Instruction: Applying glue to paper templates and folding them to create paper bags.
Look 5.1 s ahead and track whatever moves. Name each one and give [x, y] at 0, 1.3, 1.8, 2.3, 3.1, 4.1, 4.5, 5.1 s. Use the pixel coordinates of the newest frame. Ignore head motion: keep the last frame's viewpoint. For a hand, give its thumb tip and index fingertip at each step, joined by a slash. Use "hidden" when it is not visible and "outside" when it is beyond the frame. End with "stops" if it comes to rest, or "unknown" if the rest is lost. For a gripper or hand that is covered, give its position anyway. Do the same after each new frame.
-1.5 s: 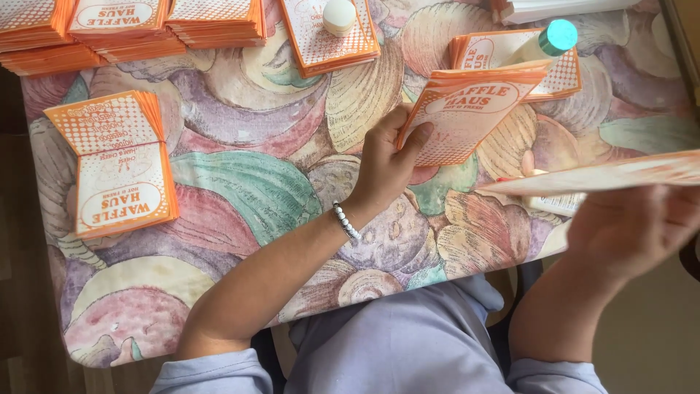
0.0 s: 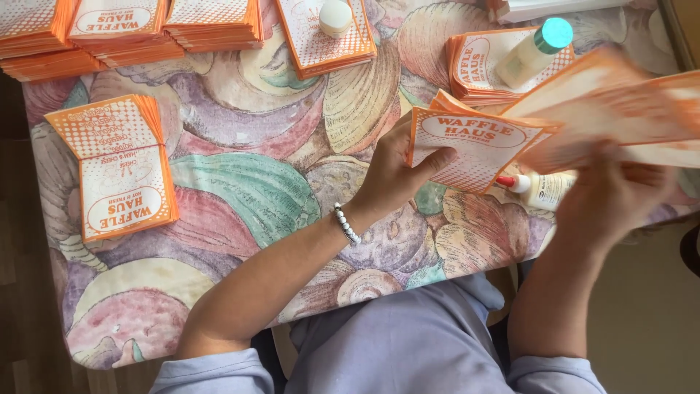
bottle with teal cap: [535, 54] [535, 54] [535, 54] outside [409, 58] stops
bunch of orange-and-white paper bags: [476, 144] [447, 99] hidden hidden [518, 53] hidden hidden hidden
thick stack of orange-and-white paper bags: [510, 66] [510, 66] [510, 66] [510, 66] [510, 66] [527, 64] [566, 49] [557, 62]
left hand: [453, 150]/[454, 122] [449, 124]/[440, 115] [532, 78]/[516, 10] [531, 19]/outside [502, 73]/[454, 21] [464, 82]/[441, 32] [505, 74]/[473, 12] [510, 94]/[503, 34]
right hand: [599, 140]/[622, 140] [492, 169]/[492, 148] unknown

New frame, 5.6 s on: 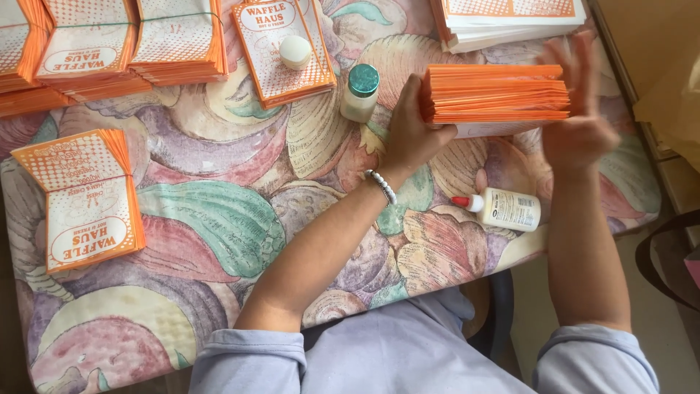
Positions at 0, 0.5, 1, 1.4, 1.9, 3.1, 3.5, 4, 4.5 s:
thick stack of orange-and-white paper bags: [497, 96] [493, 101] [492, 101] [492, 103] [487, 99] [478, 102] [476, 101] [473, 101] [470, 102]
left hand: [453, 129]/[440, 101] [464, 133]/[446, 94] [462, 120]/[444, 104] [465, 116]/[444, 105] [450, 106]/[434, 93] [447, 150]/[454, 69] [444, 141]/[461, 58] [440, 126]/[469, 59] [459, 136]/[455, 138]
right hand: [560, 126]/[580, 43] [524, 82]/[510, 35] [626, 62]/[545, 40] [546, 127]/[530, 66] [533, 105]/[522, 94] [499, 146]/[481, 54] [506, 144]/[478, 57] [504, 145]/[478, 59] [497, 145]/[485, 51]

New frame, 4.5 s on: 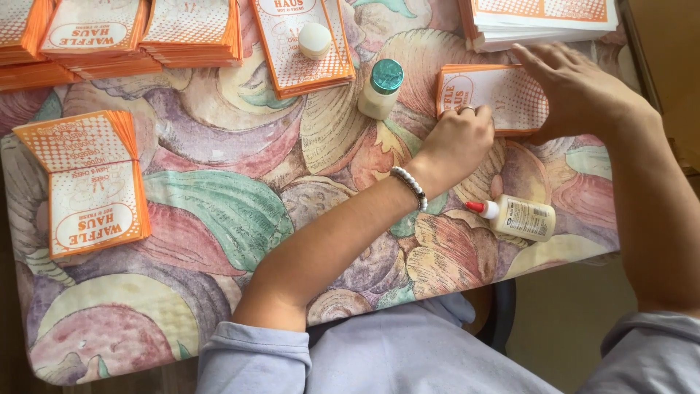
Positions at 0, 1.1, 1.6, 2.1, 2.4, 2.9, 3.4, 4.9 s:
bottle with teal cap: [381, 89] [381, 89] [381, 89] [428, 52] [520, 89] [511, 87] stops
left hand: [478, 134]/[473, 136] [473, 119]/[483, 81] [472, 121]/[479, 79] [472, 121]/[477, 91] [474, 117]/[480, 78] [364, 71]/[368, 62] [287, 94]/[284, 60] [299, 78]/[286, 61]
right hand: [518, 147]/[514, 47] [521, 112]/[506, 82] [496, 106]/[506, 64] [426, 77]/[446, 36] [510, 99]/[543, 80] [490, 67]/[549, 12] [302, 78]/[300, 76] [312, 61]/[312, 65]

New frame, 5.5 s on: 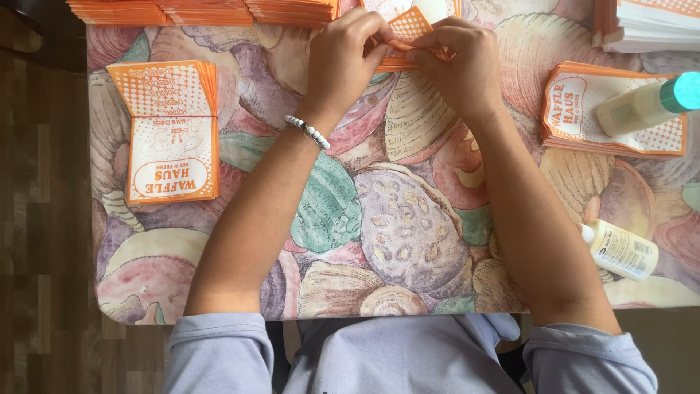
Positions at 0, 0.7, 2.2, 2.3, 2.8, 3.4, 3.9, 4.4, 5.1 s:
small white-capped jar: [431, 10] [431, 10] [428, 32] stops
bunch of folded Waffle Haus templates: [411, 28] [410, 28] outside outside [463, 102] [463, 119] [471, 130] [455, 112] [361, 108]
left hand: [388, 43]/[386, 43] [382, 43]/[382, 45] outside outside [416, 103]/[402, 49] [406, 107]/[378, 67] [428, 134]/[422, 133] [406, 115]/[385, 105] [333, 117]/[320, 84]
right hand: [409, 49]/[414, 47] [406, 50]/[411, 41] [416, 45]/[437, 27] [433, 42]/[486, 7] [503, 92]/[504, 100] [512, 113]/[507, 120] [506, 119]/[505, 140] [523, 105]/[528, 121] [392, 92]/[401, 91]

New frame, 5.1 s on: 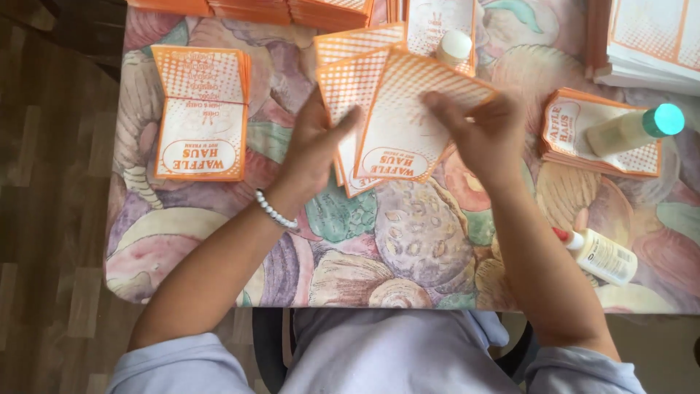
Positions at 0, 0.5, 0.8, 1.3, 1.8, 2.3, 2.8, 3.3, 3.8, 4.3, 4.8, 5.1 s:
bunch of folded Waffle Haus templates: [394, 109] [301, 81] [306, 83] [394, 49] [428, 17] [561, 111] [589, 153] [606, 176] [539, 150] [556, 151] stops
left hand: [367, 116]/[356, 85] [304, 77]/[302, 58] [312, 84]/[309, 63] [387, 57]/[371, 22] [394, 13]/[348, 35] [480, 109]/[471, 44] [485, 133]/[488, 107] [496, 141]/[491, 141] [431, 128]/[480, 113] [461, 155]/[466, 133] [467, 177]/[468, 145] [471, 197]/[479, 141]
right hand: [426, 97]/[433, 97] [432, 78]/[429, 62] [431, 69]/[432, 72] [453, 38]/[451, 33] [493, 10]/[475, 28] [494, 120]/[521, 75] [513, 148]/[552, 90] [582, 132]/[527, 130] [530, 142]/[533, 123] [558, 238]/[600, 198] [507, 183]/[539, 175] [508, 188]/[529, 178]

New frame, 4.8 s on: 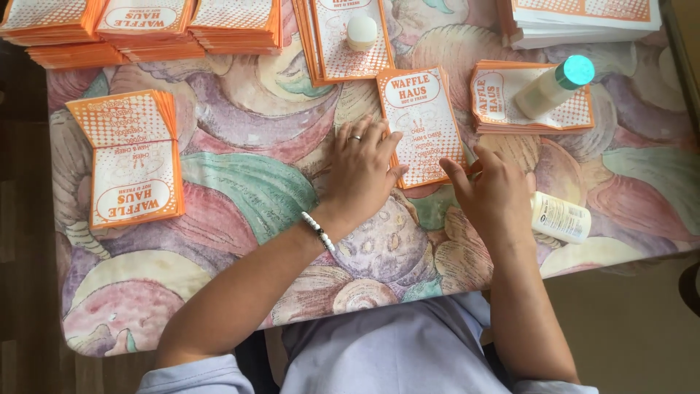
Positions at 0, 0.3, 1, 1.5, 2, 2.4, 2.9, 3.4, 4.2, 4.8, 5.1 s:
glue bottle with red tip: [556, 217] [556, 217] [556, 217] [556, 217] [556, 217] [551, 218] [663, 242] [460, 248] [431, 251] [449, 247] [480, 238]
single Waffle Haus paper template: [421, 127] [423, 128] [429, 131] [417, 160] [435, 171] stops
left hand: [405, 166]/[399, 135] [409, 184]/[402, 129] [440, 156]/[419, 126] [419, 155]/[404, 128] [367, 182]/[390, 129] [412, 223]/[441, 190] [417, 224]/[447, 190] [393, 231]/[442, 210] stops
right hand: [444, 164]/[476, 149] [450, 168]/[469, 154] [466, 179]/[456, 182] [458, 200]/[473, 196] [504, 200]/[525, 173] [564, 245]/[563, 202] [686, 237]/[691, 218] [442, 237]/[456, 228] [423, 241]/[438, 232] [439, 231]/[458, 226] [469, 222]/[486, 220]

